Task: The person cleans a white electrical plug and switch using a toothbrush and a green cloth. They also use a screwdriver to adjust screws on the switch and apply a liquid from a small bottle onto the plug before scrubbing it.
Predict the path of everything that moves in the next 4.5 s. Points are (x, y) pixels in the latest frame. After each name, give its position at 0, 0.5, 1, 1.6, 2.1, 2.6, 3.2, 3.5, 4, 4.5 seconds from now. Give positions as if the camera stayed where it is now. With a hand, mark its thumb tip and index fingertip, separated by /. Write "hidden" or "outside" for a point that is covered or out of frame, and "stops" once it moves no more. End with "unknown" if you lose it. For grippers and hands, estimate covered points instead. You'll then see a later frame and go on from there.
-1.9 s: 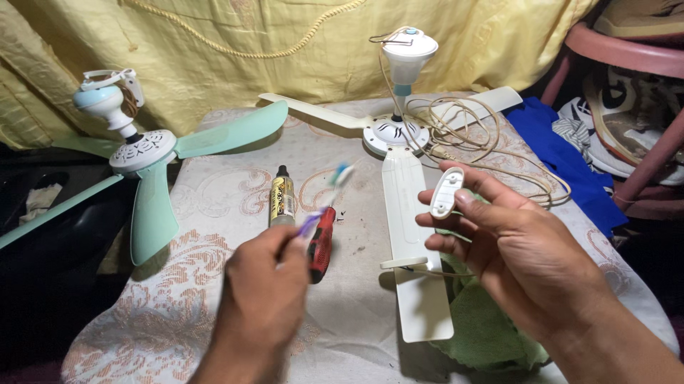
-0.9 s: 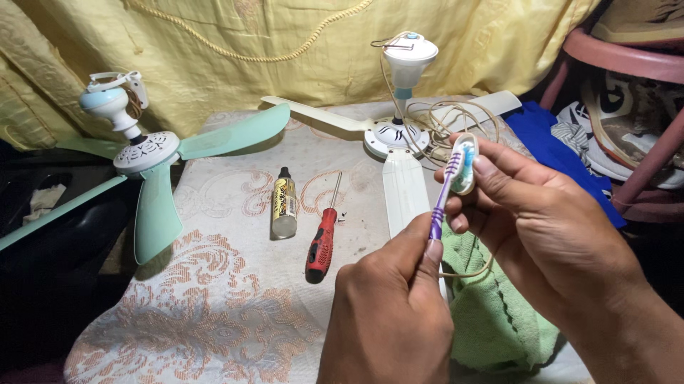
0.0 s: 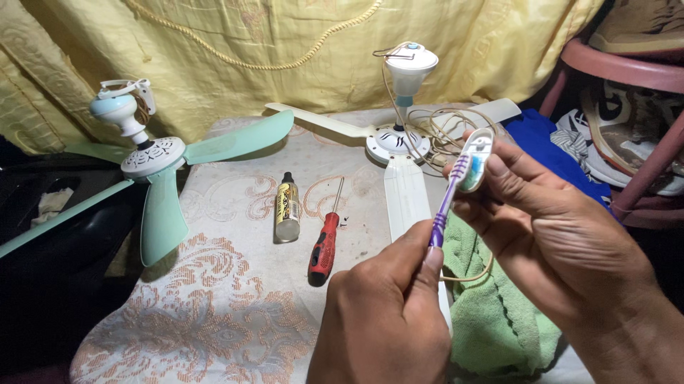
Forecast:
purple and white toothbrush: (441, 218) (441, 229) (440, 226) (451, 234) (430, 223) (404, 213) (389, 189) (396, 180) (389, 163) (399, 164)
white oval switch cover: (474, 160) (472, 165) (470, 175) (481, 168) (462, 163) (430, 170) (410, 173) (413, 169) (413, 159) (435, 116)
left hand: (435, 248)/(444, 220) (435, 266)/(450, 224) (433, 256)/(445, 227) (447, 267)/(450, 237) (428, 250)/(423, 225) (397, 242)/(402, 233) (385, 211)/(402, 246) (385, 203)/(393, 231) (382, 188)/(400, 205) (391, 192)/(397, 214)
right hand: (496, 160)/(471, 148) (494, 163)/(462, 149) (493, 166)/(462, 172) (508, 168)/(484, 146) (483, 159)/(461, 143) (452, 163)/(425, 150) (428, 168)/(407, 154) (426, 165)/(404, 159) (430, 153)/(410, 145) (456, 107)/(428, 109)

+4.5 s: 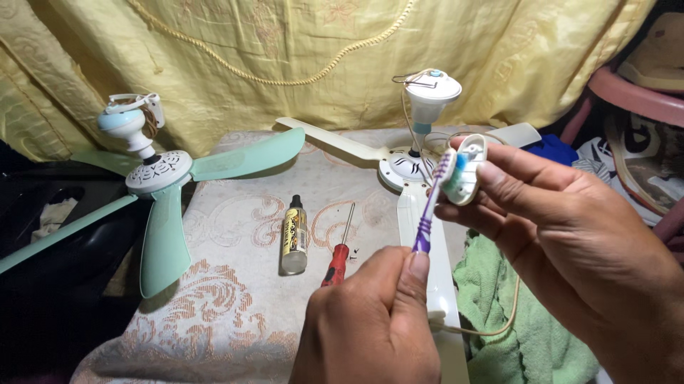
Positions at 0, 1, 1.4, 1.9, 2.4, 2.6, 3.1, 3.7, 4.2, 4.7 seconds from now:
purple and white toothbrush: (425, 224) (416, 176) (413, 179) (410, 181) (417, 190) (414, 174) (421, 184) (440, 195) (447, 177) (456, 191)
white oval switch cover: (466, 170) (434, 172) (436, 175) (438, 173) (459, 156) (446, 165) (477, 137) (483, 136) (475, 139) (499, 127)
left hand: (416, 258)/(421, 279) (404, 202)/(415, 233) (402, 204)/(416, 237) (400, 209)/(413, 239) (410, 219)/(418, 245) (407, 201)/(416, 234) (423, 197)/(428, 222) (425, 233)/(426, 254) (441, 204)/(442, 246) (445, 224)/(445, 256)
right hand: (491, 164)/(458, 159) (450, 171)/(425, 156) (455, 174)/(433, 156) (457, 179)/(433, 156) (478, 156)/(454, 143) (462, 168)/(434, 145) (506, 135)/(470, 121) (505, 134)/(468, 125) (499, 141)/(462, 124) (522, 123)/(484, 98)

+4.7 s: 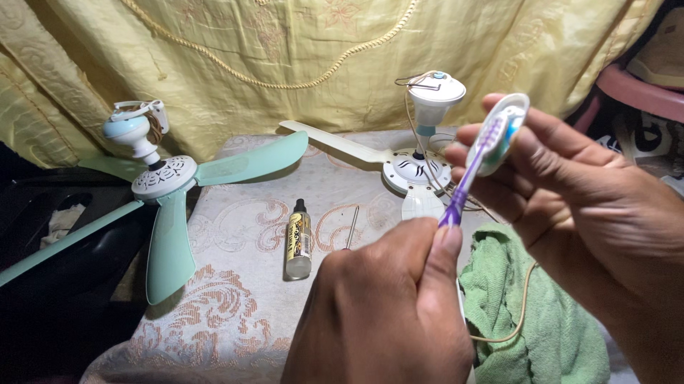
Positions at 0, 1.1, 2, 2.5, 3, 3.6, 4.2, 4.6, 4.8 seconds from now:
purple and white toothbrush: (457, 201) (435, 209) (432, 202) (443, 199) (422, 185) (426, 200) (436, 202) (422, 220) (413, 204)
white oval switch cover: (500, 134) (510, 122) (493, 131) (507, 124) (492, 134) (473, 149) (467, 155) (472, 152) (449, 176)
left hand: (447, 234)/(448, 266) (425, 235)/(422, 270) (422, 230)/(425, 270) (436, 229)/(441, 262) (412, 216)/(422, 256) (414, 223)/(422, 272) (424, 228)/(430, 266) (408, 247)/(408, 292) (405, 220)/(415, 258)
right hand: (524, 131)/(486, 105) (539, 126)/(504, 98) (517, 129)/(490, 124) (518, 125)/(495, 108) (518, 131)/(484, 120) (501, 149)/(468, 138) (492, 152)/(456, 135) (496, 151)/(464, 138) (477, 169)/(448, 154)

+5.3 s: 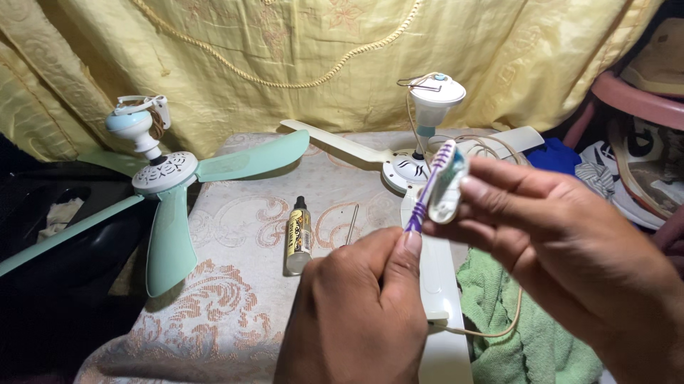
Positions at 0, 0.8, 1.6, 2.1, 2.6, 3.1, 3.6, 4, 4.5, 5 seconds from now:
purple and white toothbrush: (418, 213) (373, 237) (395, 238) stops
white oval switch cover: (449, 187) (506, 234) (454, 296) (453, 293) (434, 293) (407, 286) (426, 267) (431, 247) (445, 263) (447, 254)
white switch body with beige cord: (437, 320) (437, 320) (459, 297) (461, 318) (457, 328) (434, 299) (454, 278) (471, 261) (477, 266) (485, 263)
left hand: (410, 234)/(417, 266) (360, 263)/(361, 252) (448, 292)/(453, 286) (458, 306)/(457, 299) (436, 292)/(436, 303) (417, 294)/(408, 284) (430, 267)/(429, 262) (430, 249)/(452, 245) (449, 263)/(464, 263) (464, 262)/(453, 251)
right hand: (472, 182)/(447, 175) (522, 228)/(503, 228) (454, 284)/(446, 285) (452, 289)/(453, 288) (507, 297)/(530, 348) (507, 259)/(475, 273) (531, 230)/(494, 233) (470, 253)/(443, 249) (485, 248)/(454, 250) (487, 245)/(455, 246)

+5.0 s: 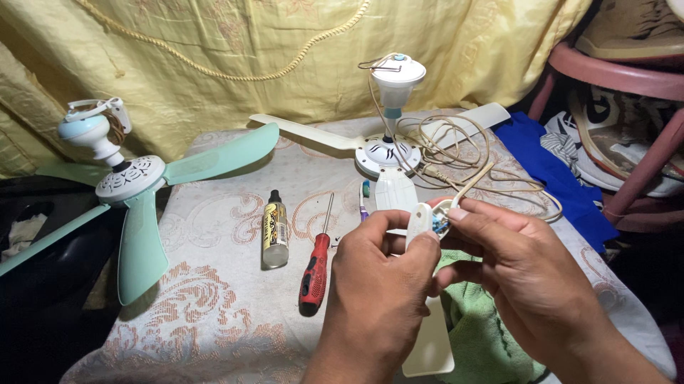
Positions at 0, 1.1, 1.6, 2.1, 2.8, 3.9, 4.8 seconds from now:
white oval switch cover: (419, 226) (405, 227) (403, 224) (415, 216) (403, 213) (427, 205) (428, 203)
white switch body with beige cord: (440, 221) (437, 246) (449, 237) (458, 224) (455, 249) (449, 210) (436, 208)
left hand: (434, 231)/(426, 223) (419, 221)/(423, 229) (433, 211)/(435, 221) (448, 199)/(439, 208) (437, 196)/(445, 218) (437, 215)/(429, 193) (434, 216)/(428, 200)
right hand: (458, 214)/(429, 219) (443, 238)/(428, 257) (458, 230)/(442, 255) (464, 216)/(446, 234) (461, 222)/(432, 245) (465, 204)/(441, 209) (446, 203)/(424, 193)

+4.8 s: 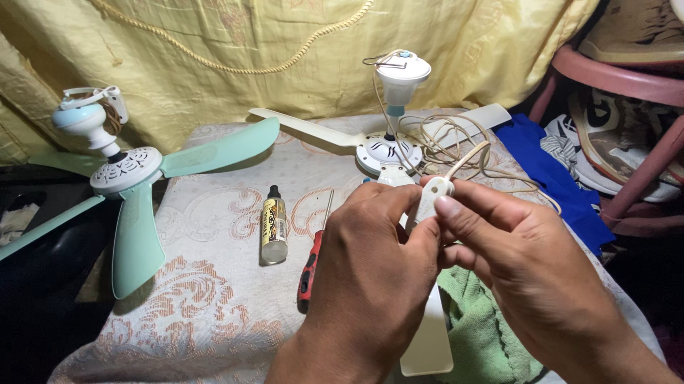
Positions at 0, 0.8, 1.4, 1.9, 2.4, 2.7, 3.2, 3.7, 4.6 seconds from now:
white oval switch cover: (431, 202) (444, 204) (432, 229) (425, 239) (436, 234) (437, 220) (429, 223) stops
white switch body with beige cord: (438, 207) (445, 210) (434, 233) (427, 243) (438, 239) (439, 225) (431, 228) stops
tiny dark screw: hidden hidden (336, 237) (360, 234) (386, 230) (404, 228) (410, 232) (412, 231) hidden
left hand: (437, 214)/(431, 198) (421, 206)/(441, 210) (322, 225)/(328, 236) (333, 245)/(331, 252) (348, 232)/(346, 236) (401, 225)/(401, 229) (405, 235)/(397, 243) stops
right hand: (448, 202)/(425, 192) (474, 191)/(427, 204) (445, 221)/(429, 239) (431, 233)/(418, 250) (447, 229)/(427, 238) (447, 216)/(428, 224) (432, 218)/(425, 233) (433, 215)/(419, 227) (433, 220)/(420, 230)

